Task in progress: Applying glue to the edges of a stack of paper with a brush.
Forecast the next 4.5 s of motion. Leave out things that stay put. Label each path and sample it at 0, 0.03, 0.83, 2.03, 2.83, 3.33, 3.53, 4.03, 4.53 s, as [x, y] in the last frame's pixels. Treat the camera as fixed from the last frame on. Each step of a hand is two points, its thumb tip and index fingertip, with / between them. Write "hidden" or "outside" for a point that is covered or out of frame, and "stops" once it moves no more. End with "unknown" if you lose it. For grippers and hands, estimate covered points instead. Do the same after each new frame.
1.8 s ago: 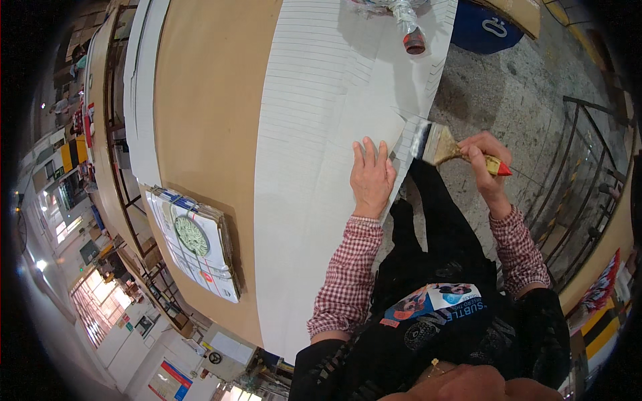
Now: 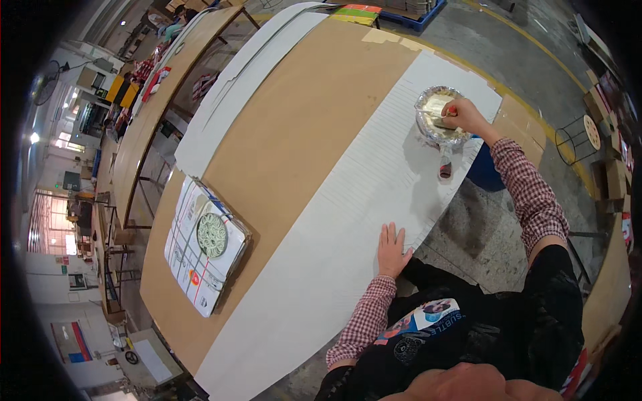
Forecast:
wide glue brush with red-tipped yellow handle: [446, 119] [444, 119] [446, 114] [497, 223] [449, 239] [443, 252] [450, 239] [437, 258] [432, 270]
right hand: [444, 119]/[443, 113] [444, 117]/[443, 113] [441, 114]/[444, 109] [527, 226]/[517, 224] [461, 237]/[455, 239] [453, 248]/[449, 251] [462, 235]/[457, 238] [448, 255]/[444, 256] [441, 268]/[438, 270]

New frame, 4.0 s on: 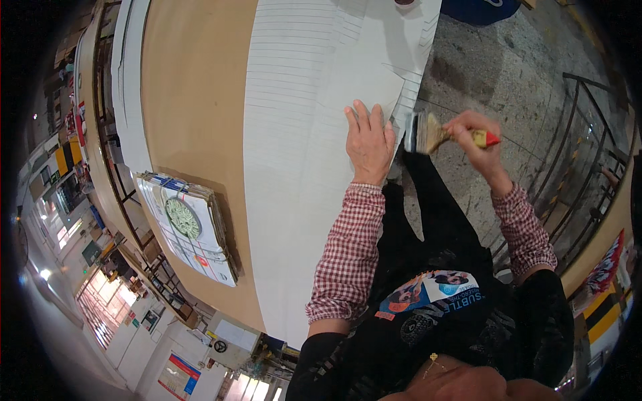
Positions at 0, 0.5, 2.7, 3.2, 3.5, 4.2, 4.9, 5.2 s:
wide glue brush with red-tipped yellow handle: [443, 134] [441, 154] [418, 196] [422, 197] [425, 179] [411, 208] [406, 220] [395, 235]
left hand: [386, 123]/[377, 105] [390, 124]/[377, 103] [369, 181]/[356, 160] [364, 177]/[356, 157] [367, 176]/[355, 157] [361, 200]/[354, 180] [360, 196]/[353, 178] [363, 201]/[349, 181]
right hand: [459, 127]/[455, 129] [455, 149]/[451, 152] [433, 188]/[428, 187] [437, 197]/[432, 195] [439, 176]/[434, 173] [422, 206]/[420, 206] [419, 218]/[415, 217] [403, 233]/[403, 233]

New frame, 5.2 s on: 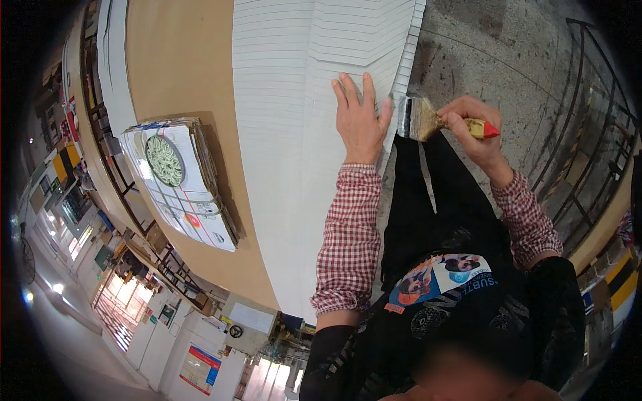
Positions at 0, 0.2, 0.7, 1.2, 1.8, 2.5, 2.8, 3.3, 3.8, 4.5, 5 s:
wide glue brush with red-tipped yellow handle: [439, 122] [453, 106] [443, 126] [448, 120] [435, 145] [416, 178] [426, 165] [416, 182] [412, 189] [402, 220] [415, 177]
left hand: [387, 100]/[367, 74] [385, 137]/[355, 114] [375, 135]/[359, 112] [380, 155]/[351, 134] [369, 153]/[357, 130] [376, 157]/[357, 135] [372, 181]/[347, 162] [361, 178]/[350, 159] [365, 196]/[344, 180] [356, 192]/[344, 177] [361, 194]/[343, 178]
right hand: [450, 116]/[449, 120] [469, 100]/[464, 104] [456, 124]/[451, 123] [461, 120]/[457, 117] [445, 149]/[443, 148] [426, 175]/[425, 172] [436, 164]/[433, 162] [425, 186]/[424, 183] [420, 192]/[419, 191] [409, 220]/[408, 218] [427, 175]/[423, 172]

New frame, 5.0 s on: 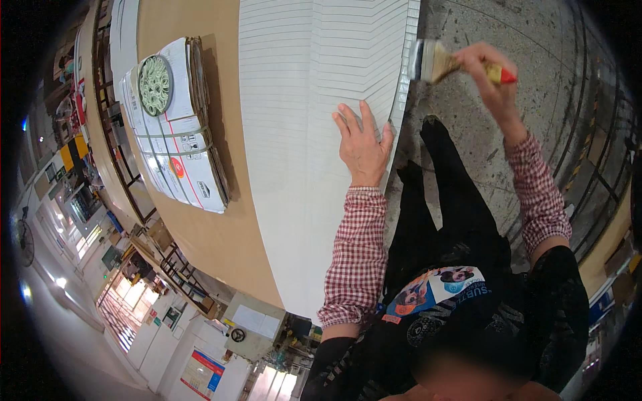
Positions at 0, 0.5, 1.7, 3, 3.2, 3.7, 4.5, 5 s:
wide glue brush with red-tipped yellow handle: [454, 65] [470, 115] [454, 131] [426, 181] [435, 152] [430, 169] [412, 215] [406, 231]
left hand: [386, 125]/[362, 101] [387, 147]/[358, 126] [376, 139]/[364, 120] [368, 161]/[358, 143] [370, 159]/[360, 141] [376, 189]/[352, 172] [366, 208]/[344, 193] [360, 208]/[352, 193]
right hand: [469, 57]/[462, 60] [509, 115]/[484, 115] [469, 129]/[462, 129] [437, 178]/[436, 178] [448, 150]/[445, 151] [442, 169]/[440, 168] [421, 216]/[420, 214] [414, 231]/[414, 228]

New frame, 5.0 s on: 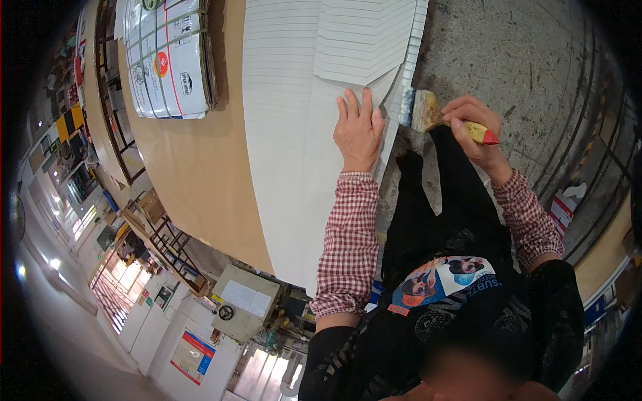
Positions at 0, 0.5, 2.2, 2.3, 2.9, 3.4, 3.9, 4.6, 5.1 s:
wide glue brush with red-tipped yellow handle: [443, 118] [444, 124] [424, 151] [414, 168] [412, 183] [407, 193] stops
left hand: [376, 108]/[366, 90] [381, 137]/[354, 115] [367, 145]/[357, 127] [371, 147]/[355, 127] [363, 161]/[355, 144] [364, 180]/[338, 165] [356, 177]/[347, 162] [363, 187]/[347, 170] [361, 180]/[351, 164]
right hand: [455, 116]/[453, 115] [456, 127]/[452, 126] [430, 162]/[430, 160] [421, 172]/[422, 171] [419, 186]/[420, 185] [414, 198]/[414, 197] [411, 198]/[412, 196] [414, 196]/[415, 195] [409, 199]/[411, 197]

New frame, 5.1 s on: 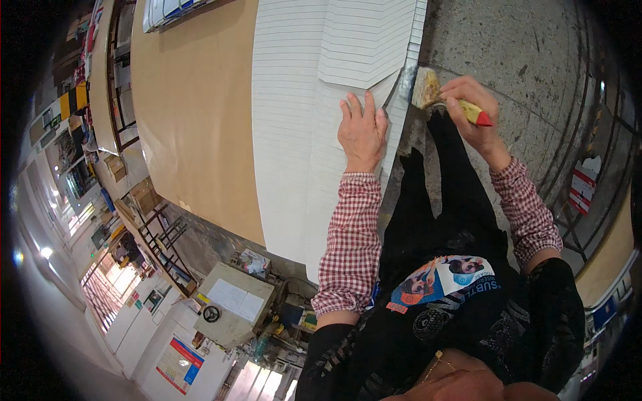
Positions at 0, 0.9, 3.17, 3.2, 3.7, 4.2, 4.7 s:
wide glue brush with red-tipped yellow handle: [441, 96] [445, 114] [434, 189] [436, 191] [434, 207] [428, 214] [421, 229]
left hand: [381, 111]/[368, 92] [390, 130]/[370, 106] [382, 177]/[370, 158] [381, 177]/[370, 158] [383, 200]/[359, 183] [377, 196]/[368, 178] [376, 221]/[359, 205]
right hand: [450, 100]/[451, 100] [455, 119]/[454, 117] [443, 189]/[442, 188] [443, 193]/[442, 192] [443, 214]/[442, 212] [436, 219]/[436, 217] [427, 233]/[427, 231]

